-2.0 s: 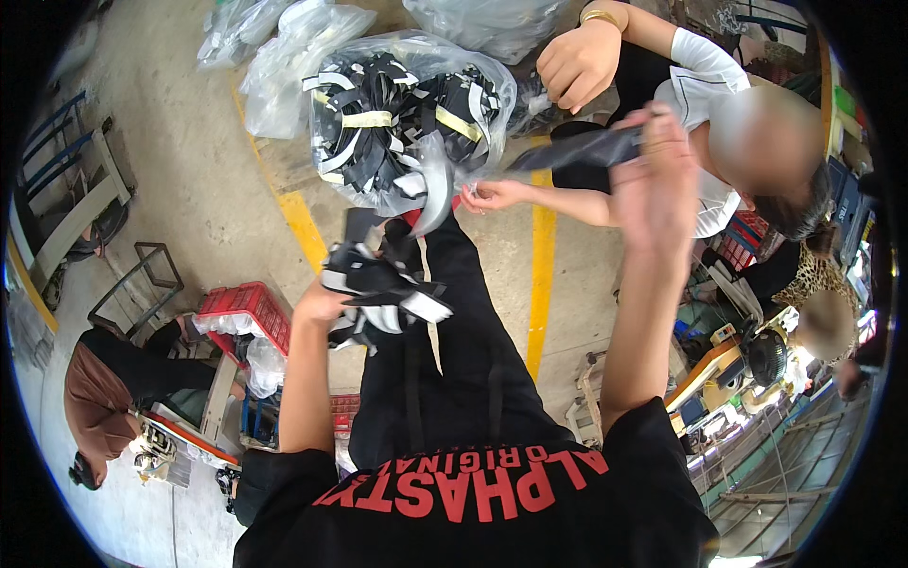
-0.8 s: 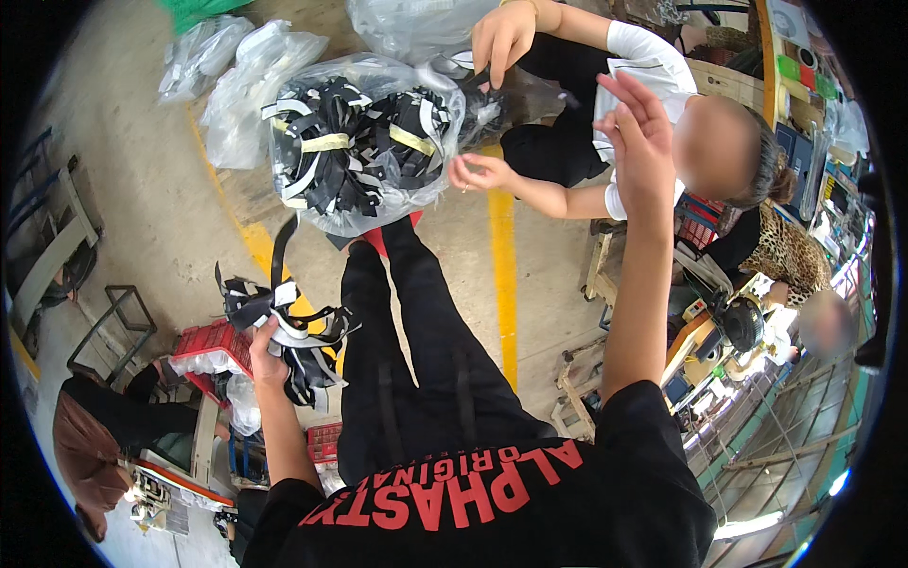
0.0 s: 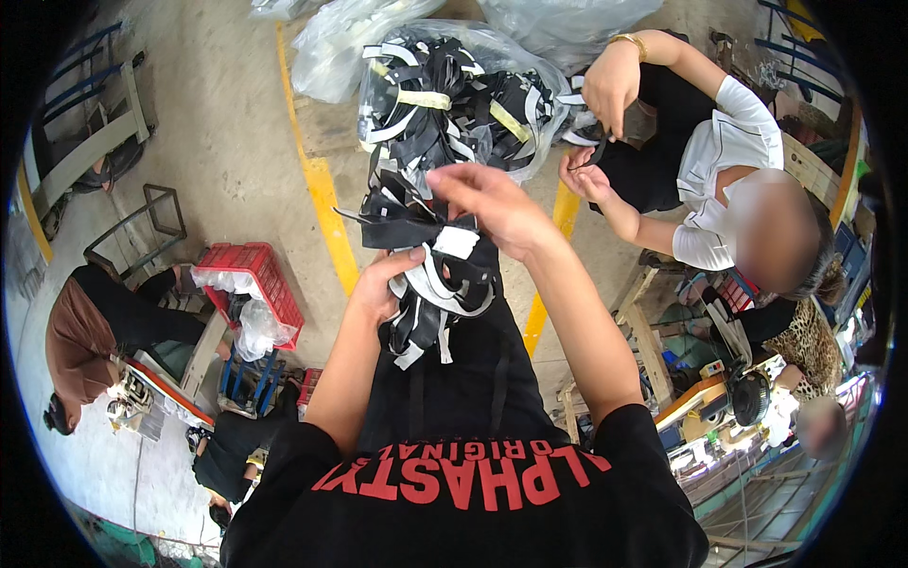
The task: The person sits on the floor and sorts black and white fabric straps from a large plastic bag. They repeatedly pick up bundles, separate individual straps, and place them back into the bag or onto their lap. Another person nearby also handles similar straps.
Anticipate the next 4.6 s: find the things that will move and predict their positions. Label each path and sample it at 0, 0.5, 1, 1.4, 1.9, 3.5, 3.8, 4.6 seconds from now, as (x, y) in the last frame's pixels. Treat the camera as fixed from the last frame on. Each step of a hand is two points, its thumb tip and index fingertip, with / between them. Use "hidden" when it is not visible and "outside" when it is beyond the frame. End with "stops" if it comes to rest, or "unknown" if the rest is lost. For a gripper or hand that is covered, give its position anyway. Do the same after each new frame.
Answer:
loose bundle of black and white straps: (430, 273) (405, 246) (416, 181) (413, 179) (509, 178) (351, 186) (346, 200) (359, 212)
left hand: (411, 249)/(429, 240) (391, 215)/(413, 210) (386, 145)/(409, 151) (377, 153)/(403, 156) (459, 137)/(465, 124) (338, 247)/(348, 207) (341, 248)/(348, 209) (344, 239)/(352, 200)
right hand: (428, 181)/(426, 176) (528, 125)/(531, 110) (429, 181)/(450, 158) (401, 208)/(453, 148) (493, 195)/(508, 170) (348, 235)/(391, 168) (339, 275)/(357, 199) (404, 226)/(408, 218)

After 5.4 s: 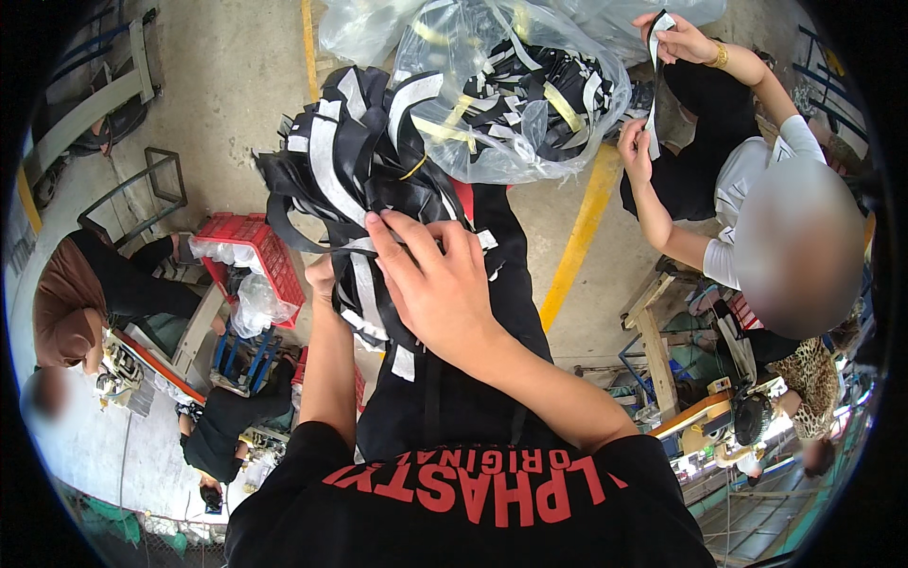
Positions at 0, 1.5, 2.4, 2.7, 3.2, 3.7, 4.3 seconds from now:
loose bundle of black and white straps: (369, 199) (406, 230) (412, 286) (427, 286) (426, 263) (427, 262) (418, 296)
yellow rubber band: (414, 169) (464, 233) (453, 292) (453, 280) (501, 277) (547, 219) (498, 270)
left hand: (349, 279)/(356, 205) (383, 287)/(388, 229) (369, 302)/(405, 250) (381, 301)/(414, 261) (400, 284)/(408, 254) (424, 296)/(423, 258) (366, 307)/(394, 285)
right hand: (390, 267)/(375, 220) (486, 238)/(482, 222) (463, 309)/(474, 300) (472, 301)/(484, 290) (506, 294)/(514, 296) (550, 245)/(522, 190) (553, 229)/(550, 242)

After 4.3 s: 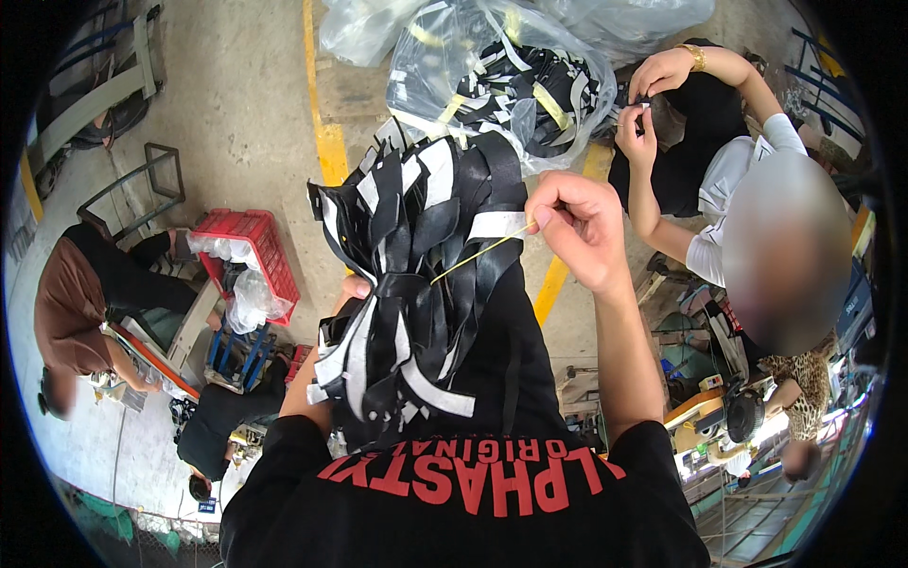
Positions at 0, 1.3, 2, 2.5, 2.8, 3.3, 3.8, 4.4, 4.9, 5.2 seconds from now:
loose bundle of black and white straps: (409, 277) (328, 137) (353, 86) (354, 68) stops
strap bundle tied with yellow tape: (454, 109) (454, 109) (454, 109) (454, 109) (450, 109) (450, 117) (457, 118) (463, 96) (437, 91) (441, 95)
left hand: (360, 294)/(387, 275) (306, 152)/(312, 153) (360, 106)/(349, 104) (345, 112)/(326, 93) (426, 124)/(443, 102) (401, 123)/(405, 63) (404, 122)/(396, 58) (400, 121)/(391, 72) (383, 130)/(389, 101) (389, 126)/(386, 93)
right hand: (534, 213)/(531, 225) (454, 123)/(459, 106) (402, 165)/(393, 127) (472, 101)/(474, 92) (450, 134)/(470, 104) (458, 138)/(474, 113) (473, 146)/(480, 117) (496, 121)/(501, 100) (423, 133)/(471, 87) (434, 133)/(473, 97)

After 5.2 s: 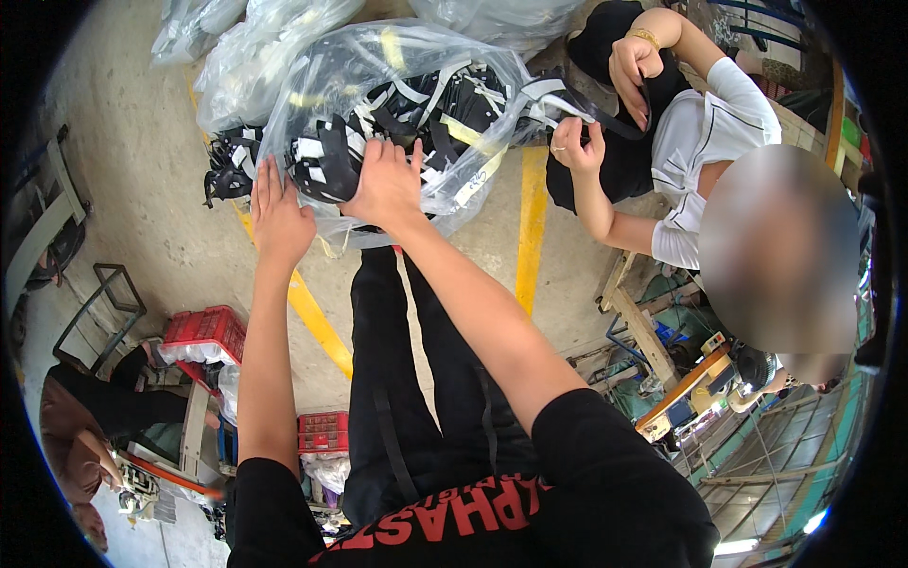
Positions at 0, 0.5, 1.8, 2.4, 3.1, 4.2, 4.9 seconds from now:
large clear plastic bag of straps: (402, 128) (394, 136) (387, 137) (384, 135) (406, 132) (396, 136) (410, 138)
strap bundle tied with yellow tape: (338, 163) (336, 195) (356, 195) stops
thick strap bundle tied with yellow tape: (464, 128) (464, 128) (464, 128) (464, 128) (464, 128) (459, 135) (472, 159)
left hand: (300, 208)/(287, 173) (296, 218)/(282, 155) (343, 219)/(324, 197) (341, 211)/(328, 199) (365, 163)/(343, 116) (481, 153)/(437, 127) (474, 201)/(447, 162)
right hand: (347, 202)/(377, 149) (360, 227)/(361, 181) (364, 158)/(340, 127) (378, 165)/(361, 147) (404, 182)/(380, 154) (498, 176)/(494, 150) (512, 149)/(522, 116)

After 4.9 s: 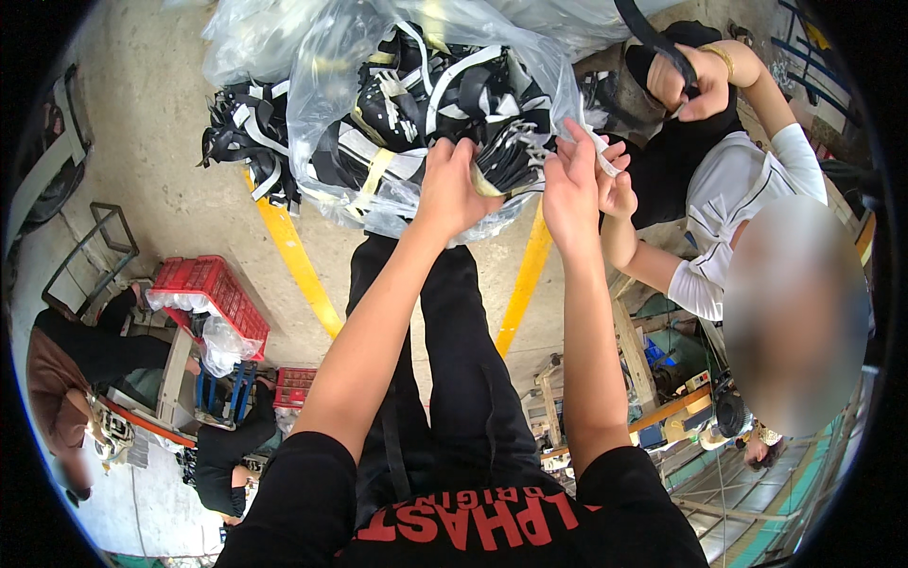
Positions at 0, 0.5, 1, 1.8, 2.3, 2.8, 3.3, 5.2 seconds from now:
large clear plastic bag of straps: (437, 121) (434, 121) (433, 124) (431, 114) (443, 120) (440, 117) (429, 101) (410, 101)
thick strap bundle tied with yellow tape: (504, 159) (495, 181) (505, 180) (462, 124) (383, 81) (318, 137) hidden (268, 432)
left hand: (496, 202)/(474, 153) (486, 221)/(459, 182) (485, 224)/(470, 166) (469, 155)/(437, 110) (400, 128)/(356, 91) (319, 232)/(273, 167) unknown
right hand: (551, 158)/(568, 122) (536, 189)/(564, 147) (539, 198)/(572, 159) (553, 168)/(547, 179) (536, 163)/(533, 170) (538, 165)/(535, 172) (524, 168)/(536, 155) (351, 373)/(322, 321)

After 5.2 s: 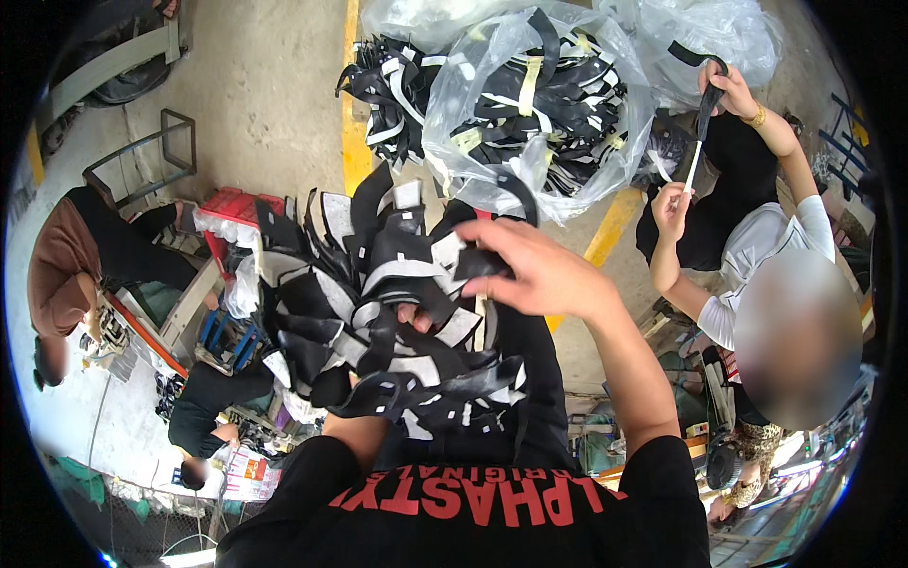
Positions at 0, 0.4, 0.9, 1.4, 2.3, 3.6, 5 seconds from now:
thick strap bundle tied with yellow tape: (383, 312) hidden hidden hidden hidden (511, 328) (517, 316)
black and white fabric strap: (475, 263) (540, 224) (502, 265) (561, 140) hidden hidden hidden
right hand: (475, 282)/(462, 232) (549, 140)/(553, 122) (519, 201)/(520, 184) (576, 142)/(584, 133) (543, 249)/(554, 215) (603, 290)/(583, 274) (553, 326)/(595, 248)

